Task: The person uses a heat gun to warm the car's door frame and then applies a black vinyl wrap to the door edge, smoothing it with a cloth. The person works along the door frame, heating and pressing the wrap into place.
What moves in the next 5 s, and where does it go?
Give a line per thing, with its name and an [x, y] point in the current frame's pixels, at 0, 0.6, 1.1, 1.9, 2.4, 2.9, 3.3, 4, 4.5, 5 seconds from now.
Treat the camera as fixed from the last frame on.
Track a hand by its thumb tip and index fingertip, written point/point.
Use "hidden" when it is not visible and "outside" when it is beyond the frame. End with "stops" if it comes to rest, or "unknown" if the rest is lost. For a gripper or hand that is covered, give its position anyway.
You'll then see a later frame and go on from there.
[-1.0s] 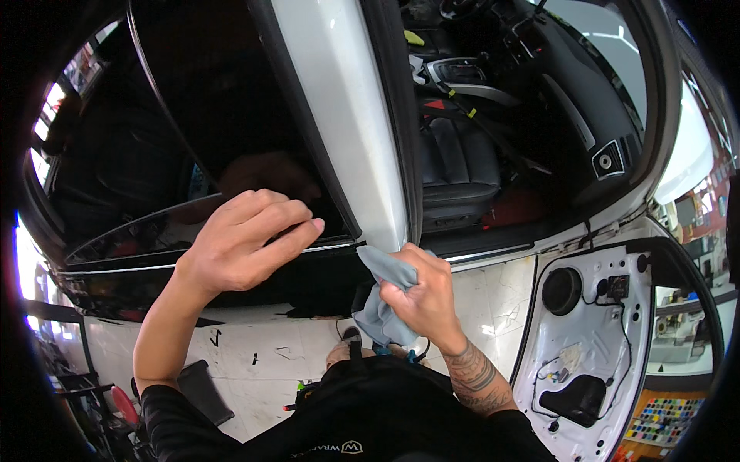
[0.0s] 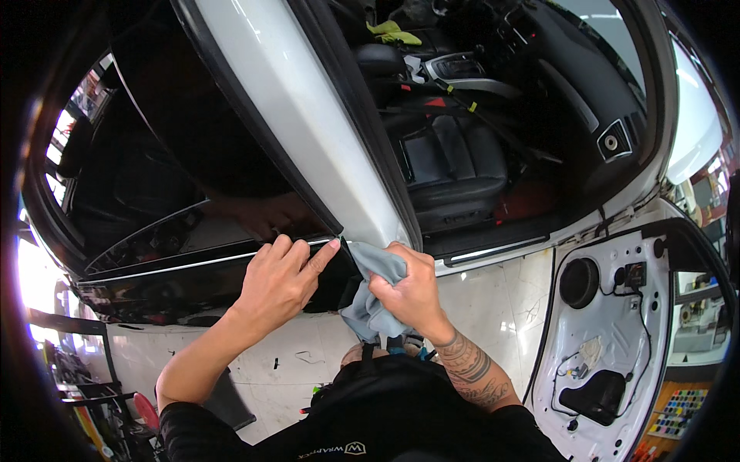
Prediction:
gray-blue microfiber cloth: [372, 293] [370, 292] [371, 289] [371, 291] [370, 290] [378, 286] [372, 290] [373, 280] [384, 307] [438, 323]
left hand: [307, 274]/[334, 240] [292, 272]/[314, 247] [304, 272]/[338, 238] [302, 256]/[330, 234] [292, 256]/[323, 238] [303, 294]/[305, 262] [294, 282]/[310, 252] [334, 285]/[329, 247] [318, 287]/[321, 258] [334, 295]/[358, 286]
right hand: [373, 274]/[376, 261] [369, 272]/[372, 255] [372, 265]/[373, 253] [374, 267]/[373, 257] [369, 268]/[369, 255] [357, 254]/[358, 235] [366, 260]/[366, 243] [363, 242]/[369, 224] [377, 279]/[378, 266] [445, 307]/[444, 304]

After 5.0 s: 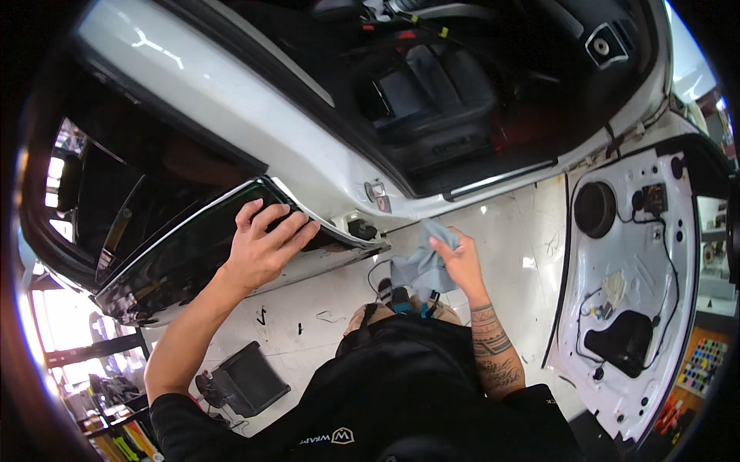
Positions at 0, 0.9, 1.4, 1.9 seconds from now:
gray-blue microfiber cloth: [425, 261] [484, 292] [486, 296] [286, 360]
left hand: [293, 240]/[313, 226] [344, 266]/[363, 245] [335, 284]/[355, 244] [271, 367]/[284, 338]
right hand: [430, 242]/[431, 238] [502, 279]/[499, 280] [499, 284]/[499, 278] [410, 338]/[415, 333]

